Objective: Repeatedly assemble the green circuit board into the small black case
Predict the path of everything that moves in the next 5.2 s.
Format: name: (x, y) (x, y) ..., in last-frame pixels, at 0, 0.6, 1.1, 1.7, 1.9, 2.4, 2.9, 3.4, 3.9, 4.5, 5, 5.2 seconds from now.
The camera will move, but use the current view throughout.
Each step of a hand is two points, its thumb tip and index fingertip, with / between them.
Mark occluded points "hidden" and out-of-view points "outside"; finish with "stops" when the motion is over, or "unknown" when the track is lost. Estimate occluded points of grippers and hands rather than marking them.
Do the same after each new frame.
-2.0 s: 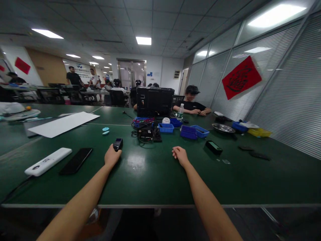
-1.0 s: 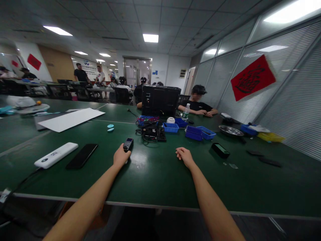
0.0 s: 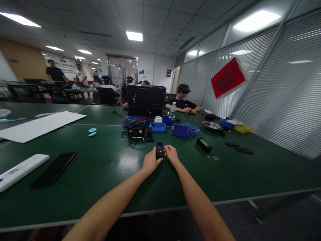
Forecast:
small black case: (160, 151) (165, 146) (178, 145) (173, 141) (164, 147) (161, 152) (162, 152) (163, 152) (164, 152) (162, 156) stops
green circuit board: hidden hidden hidden hidden (179, 145) (178, 142) (179, 144) (180, 144) (178, 145) (165, 149) (167, 141) (163, 145)
left hand: (162, 160)/(157, 147) (157, 159)/(158, 153) (157, 159)/(158, 154) (157, 158)/(157, 153) (158, 157)/(157, 150) (159, 158)/(160, 152) (160, 162)/(162, 153) (160, 162)/(162, 153) (161, 165)/(165, 153) (159, 160)/(155, 144) stops
right hand: (165, 147)/(164, 149) (164, 150)/(170, 143) (176, 149)/(182, 146) (177, 140)/(176, 141) (169, 145)/(166, 148) (175, 145)/(174, 147) (177, 148)/(181, 144) (179, 147)/(182, 145) (178, 146)/(183, 145) (169, 153)/(167, 147) (171, 146)/(170, 140) (167, 150)/(165, 143)

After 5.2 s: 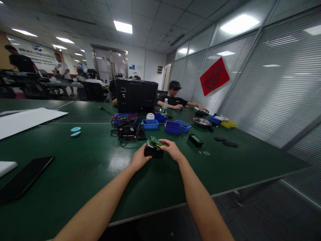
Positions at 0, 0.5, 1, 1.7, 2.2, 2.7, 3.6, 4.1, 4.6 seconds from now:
small black case: (154, 153) (154, 153) (154, 153) (154, 152) (156, 150) (172, 143) (162, 144) (156, 147) (145, 148)
green circuit board: (156, 143) (154, 147) (154, 148) (154, 150) (157, 148) (173, 140) hidden hidden hidden
right hand: (160, 147)/(158, 140) (159, 151)/(157, 145) (158, 152)/(156, 146) (157, 153)/(155, 146) (159, 153)/(159, 147) (175, 141)/(177, 142) (164, 149)/(166, 143) (157, 146)/(157, 146) (151, 150)/(148, 147)

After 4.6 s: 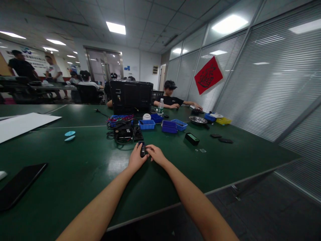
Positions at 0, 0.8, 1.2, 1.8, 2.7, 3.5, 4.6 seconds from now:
small black case: (142, 149) (131, 149) (117, 152) (84, 152) (66, 152) (81, 150) (147, 146)
left hand: (146, 155)/(142, 144) (135, 155)/(126, 145) (122, 157)/(110, 148) (92, 156)/(76, 151) (77, 150)/(57, 153) (89, 152)/(79, 150) (143, 154)/(139, 144)
right hand: (148, 151)/(145, 148) (151, 151)/(149, 151) (153, 146)/(151, 148) (159, 145)/(158, 145) (160, 146)/(158, 146) (159, 146)/(158, 146) (148, 151)/(152, 142)

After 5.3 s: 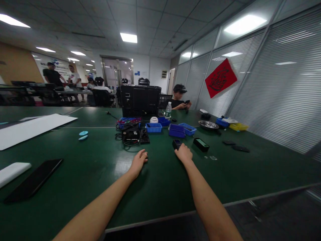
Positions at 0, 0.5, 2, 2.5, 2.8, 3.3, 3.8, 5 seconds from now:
small black case: (177, 145) (177, 144) (158, 158) (156, 157) (159, 156) (154, 159) stops
left hand: (146, 153)/(146, 150) (147, 154)/(145, 150) (148, 154)/(146, 150) (148, 154)/(146, 150) (147, 154)/(146, 150) (157, 168)/(150, 148) stops
right hand: (176, 149)/(182, 146) (176, 149)/(182, 146) (166, 150)/(170, 160) (157, 161)/(155, 153) (163, 150)/(163, 155) (174, 143)/(173, 146) (174, 149)/(176, 146) (176, 144)/(179, 145)

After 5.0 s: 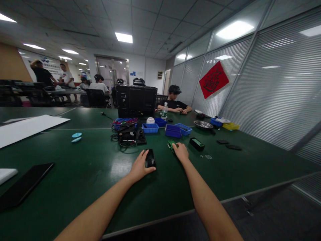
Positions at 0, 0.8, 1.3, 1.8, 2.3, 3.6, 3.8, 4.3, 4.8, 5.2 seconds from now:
small black case: (150, 159) (151, 162) (155, 162) (153, 160) (152, 160) (160, 149) (154, 151) (147, 152) (146, 156) (141, 154)
green circuit board: (172, 146) (158, 151) (162, 148) (158, 142) (152, 153) (160, 147) hidden hidden hidden hidden
left hand: (154, 169)/(148, 150) (150, 174)/(148, 150) (151, 166)/(145, 148) (149, 167)/(148, 154) (148, 165)/(145, 149) (144, 159)/(141, 148) (144, 159)/(141, 148) (141, 158)/(140, 148) (143, 155)/(140, 147) (143, 160)/(139, 148)
right hand: (173, 144)/(176, 145) (161, 156)/(159, 149) (165, 152)/(166, 147) (162, 148)/(161, 142) (157, 158)/(155, 151) (161, 150)/(164, 149) (157, 156)/(159, 150) (149, 161)/(149, 150) (152, 154)/(148, 151) (152, 156)/(147, 154)

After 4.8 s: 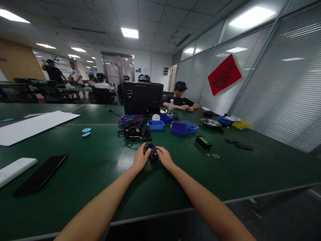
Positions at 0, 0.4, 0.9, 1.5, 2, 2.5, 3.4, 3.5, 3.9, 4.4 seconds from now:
small black case: (152, 153) (146, 150) (131, 152) (92, 150) (85, 150) (89, 150) (120, 149) (130, 150) (157, 150) (175, 143)
left hand: (149, 151)/(146, 143) (149, 156)/(145, 144) (133, 158)/(129, 147) (95, 155)/(87, 148) (92, 153)/(80, 147) (94, 154)/(82, 147) (124, 155)/(116, 148) (134, 155)/(126, 147) (156, 160)/(151, 145) (140, 155)/(140, 145)
right hand: (158, 151)/(153, 147) (158, 153)/(153, 151) (172, 148)/(169, 147) (173, 149)/(170, 148) (170, 148)/(167, 149) (177, 145)/(174, 144) (172, 148)/(169, 148) (171, 149)/(167, 148) (159, 148)/(160, 144) (174, 147)/(179, 144)

